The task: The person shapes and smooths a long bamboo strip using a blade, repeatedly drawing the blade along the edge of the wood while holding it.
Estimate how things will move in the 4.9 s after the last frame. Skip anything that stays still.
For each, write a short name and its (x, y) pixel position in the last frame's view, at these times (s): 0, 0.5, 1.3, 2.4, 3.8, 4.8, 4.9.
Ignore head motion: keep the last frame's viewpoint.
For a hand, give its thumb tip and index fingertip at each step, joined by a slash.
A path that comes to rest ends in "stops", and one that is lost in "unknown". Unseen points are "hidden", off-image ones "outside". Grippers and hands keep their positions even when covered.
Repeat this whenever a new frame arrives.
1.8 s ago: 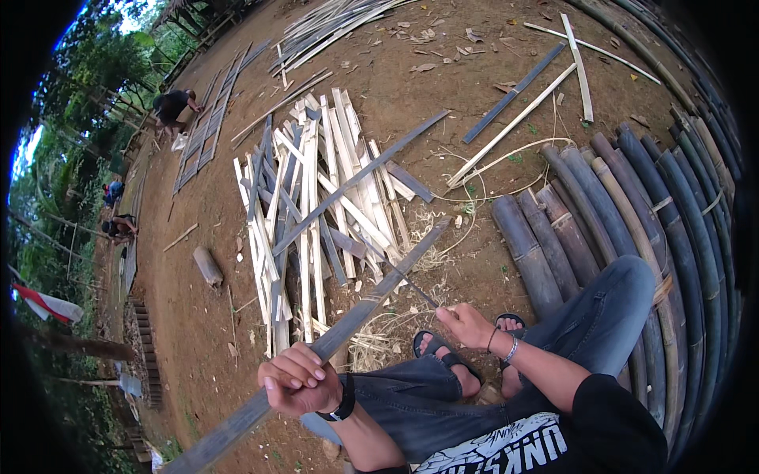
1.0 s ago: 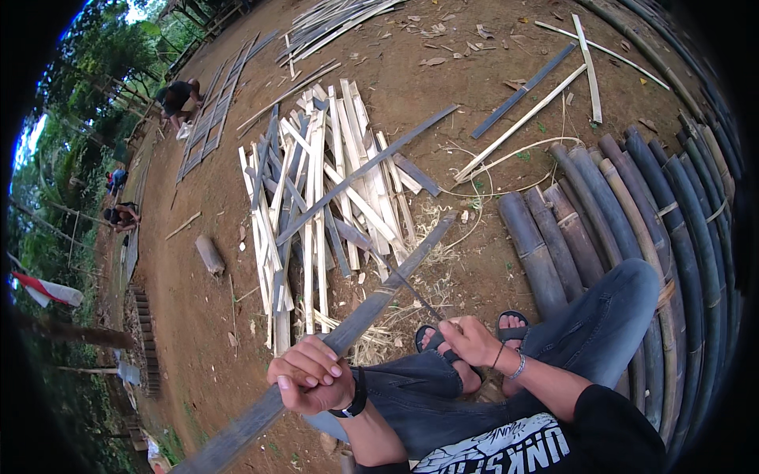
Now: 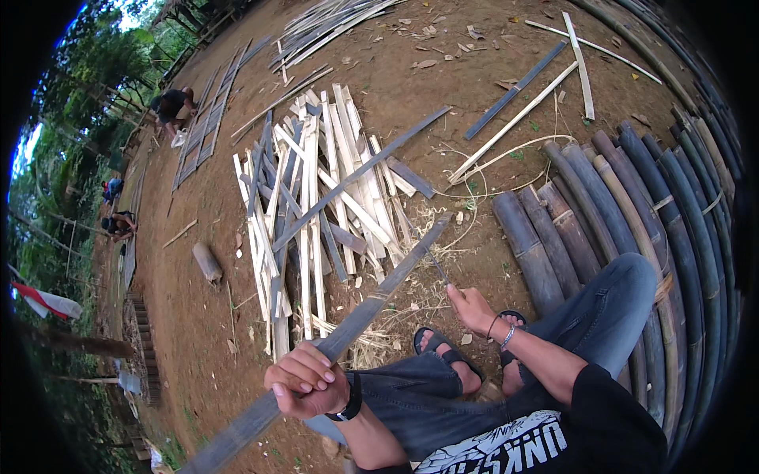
long bamboo strip: (344, 335) (338, 332) (346, 305) (348, 286) (355, 277) (324, 341) (326, 341)
long machete knife: (434, 261) (400, 290) (437, 239) (430, 238) (454, 223) (394, 307) (423, 273)
left hand: (272, 386)/(302, 392) (254, 379)/(287, 387) (236, 368)/(263, 377) (217, 347)/(242, 359) (213, 346)/(238, 359) (263, 382)/(286, 386) (267, 384)/(290, 388)
right hand: (445, 297)/(457, 319) (436, 306)/(452, 327) (449, 275)/(466, 299) (444, 264)/(460, 284) (458, 250)/(468, 276) (430, 322)/(441, 343) (438, 307)/(449, 332)

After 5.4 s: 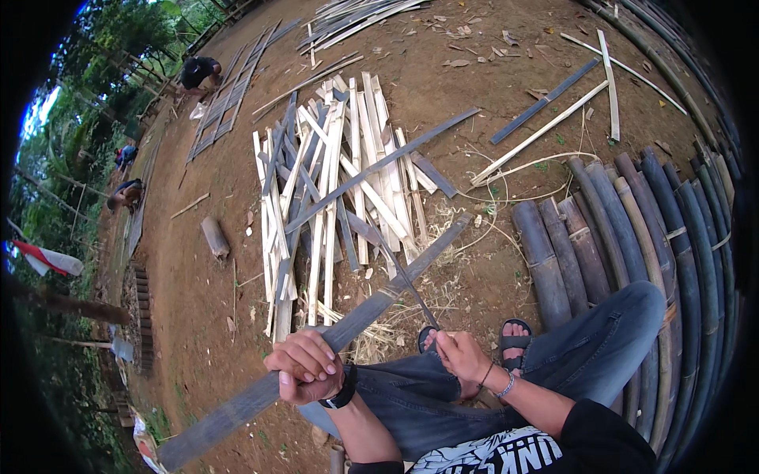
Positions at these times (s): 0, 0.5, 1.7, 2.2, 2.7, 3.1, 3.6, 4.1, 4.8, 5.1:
long bamboo strip: (345, 331) (343, 330) (330, 326) (333, 319) (346, 306) (350, 296) stops
long machete knife: (410, 287) (443, 263) (425, 254) (425, 266) (441, 234) (403, 262) (387, 287) (431, 251) (394, 285) (425, 267)
left hand: (278, 368)/(302, 375) (273, 354)/(304, 365) (251, 343)/(282, 350) (248, 343)/(279, 351) (249, 341)/(276, 354) (238, 335)/(262, 348) (241, 339)/(267, 354) (238, 336)/(264, 350) (242, 337)/(269, 352) (247, 338)/(274, 355)
right hand: (438, 331)/(444, 349) (456, 309)/(456, 336) (443, 288)/(455, 315) (447, 293)/(458, 318) (458, 269)/(467, 295) (432, 292)/(451, 315) (429, 308)/(439, 326) (443, 282)/(458, 305) (439, 301)/(455, 326) (448, 288)/(463, 316)

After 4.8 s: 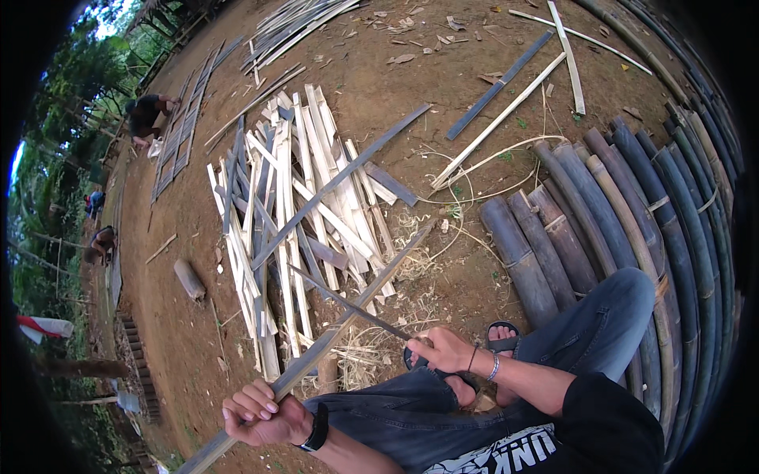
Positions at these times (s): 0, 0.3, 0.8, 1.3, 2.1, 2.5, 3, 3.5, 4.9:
long bamboo strip: (320, 347) (317, 353) (313, 359) (311, 366) (312, 370) (314, 365) (317, 362) (290, 375) (275, 355)
long machete knife: (365, 316) (394, 292) (366, 318) (361, 329) (381, 317) (402, 298) (410, 296) (409, 268) (460, 198)
left hand: (220, 408)/(249, 418) (225, 409)/(254, 420) (229, 416)/(258, 423) (235, 417)/(263, 423) (243, 428)/(271, 432) (239, 425)/(268, 430) (243, 433)/(271, 437) (228, 403)/(257, 409) (246, 341)/(271, 353)
right hand: (414, 328)/(436, 345) (421, 312)/(443, 334) (413, 341)/(433, 354) (407, 355)/(420, 360) (418, 348)/(432, 359) (423, 335)/(430, 347) (438, 320)/(451, 340) (431, 300)/(446, 315) (518, 244)/(545, 254)

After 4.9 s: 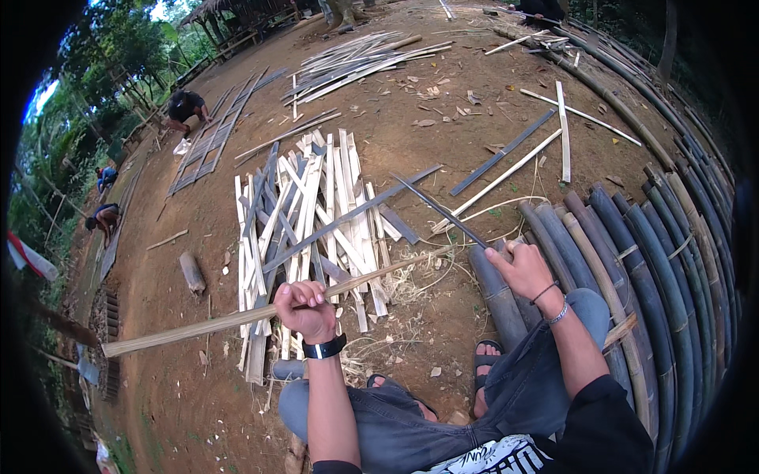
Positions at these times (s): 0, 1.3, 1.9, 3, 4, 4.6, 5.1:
long bamboo strip: (302, 303) (338, 278) (343, 277) (335, 272) (333, 267) (347, 285) (353, 290)
long machete knife: (454, 220) (446, 269) (430, 284) (454, 271) (412, 275) (429, 288) (402, 300)
left hand: (283, 286)/(299, 301) (285, 266)/(299, 284) (286, 265)/(297, 284) (279, 255)/(288, 274) (298, 259)/(307, 278) (330, 283)/(336, 302) (340, 292)/(343, 310)
right hand: (491, 253)/(513, 268) (445, 296)/(448, 319) (441, 304)/(443, 320) (455, 296)/(452, 319) (425, 294)/(426, 313) (434, 330)/(436, 351) (423, 335)/(420, 356)

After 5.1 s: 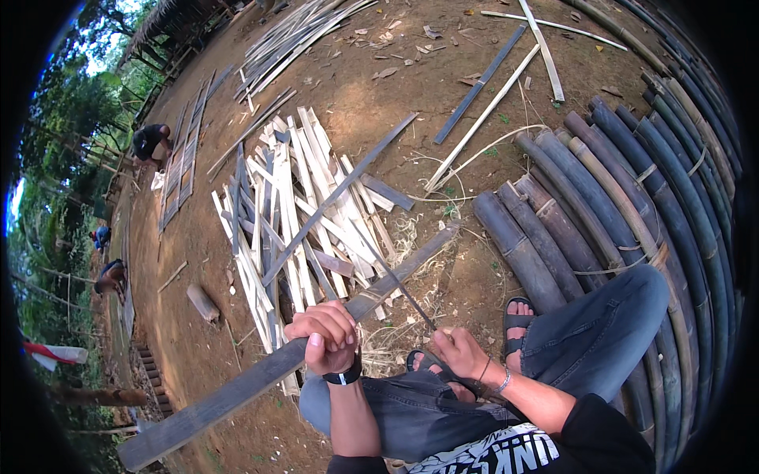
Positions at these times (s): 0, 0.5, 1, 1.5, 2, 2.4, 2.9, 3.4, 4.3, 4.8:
long bamboo strip: (333, 322) (321, 321) (314, 321) (316, 314) (310, 314) (313, 307) (308, 304) (313, 294) (311, 290) (318, 270)
long machete knife: (404, 293) (389, 288) (408, 266) (426, 244) (412, 263) (439, 235) (429, 240) (464, 233) (429, 254) (442, 231)
left hand: (317, 334)/(330, 347) (290, 314)/(318, 329) (282, 311)/(310, 325) (280, 305)/(307, 320) (270, 307)/(296, 321) (268, 302)/(293, 317) (263, 301)/(286, 316) (265, 294)/(286, 313) (255, 292)/(276, 308) (239, 274)/(262, 285)
right hand: (437, 329)/(441, 349) (425, 325)/(430, 346) (430, 311)/(436, 333) (440, 287)/(448, 308) (437, 287)/(448, 309) (449, 267)/(460, 291) (454, 266)/(467, 290) (469, 258)/(473, 283) (450, 281)/(459, 303) (447, 264)/(456, 287)

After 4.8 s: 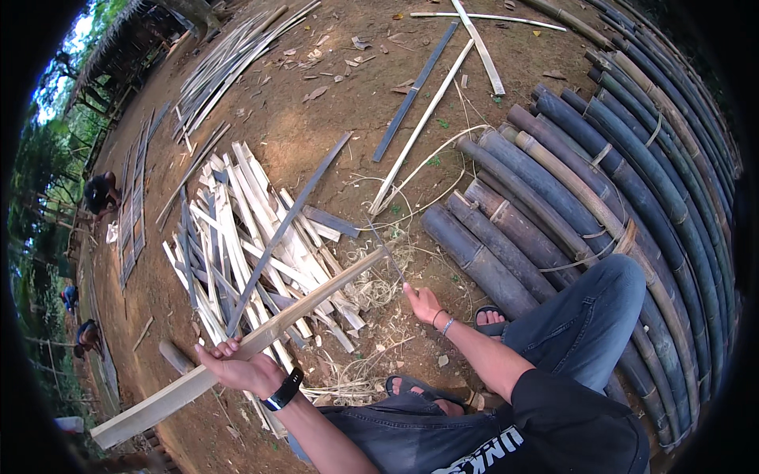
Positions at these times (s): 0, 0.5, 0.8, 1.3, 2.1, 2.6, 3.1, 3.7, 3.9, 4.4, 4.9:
long bamboo strip: (267, 334) (266, 342) (263, 341) (263, 340) (206, 379) hidden hidden hidden outside (165, 445) (210, 392)
long machete knife: (390, 257) (370, 273) (382, 262) (370, 264) (379, 255) (429, 225) (399, 271) (411, 254) (395, 319) (401, 320) (439, 236)
left hand: (193, 354)/(217, 361) (192, 363)/(220, 366) (194, 362)/(220, 362) (193, 364)/(218, 364) (150, 385)/(177, 388) unknown
right hand: (402, 290)/(417, 309) (394, 299)/(410, 318) (389, 286)/(406, 307) (396, 289)/(413, 306) (431, 287)/(453, 278) (490, 263)/(504, 241) (438, 292)/(451, 280) (422, 289)/(435, 275) (419, 337)/(430, 323) (429, 338)/(436, 319) (480, 273)/(487, 244)

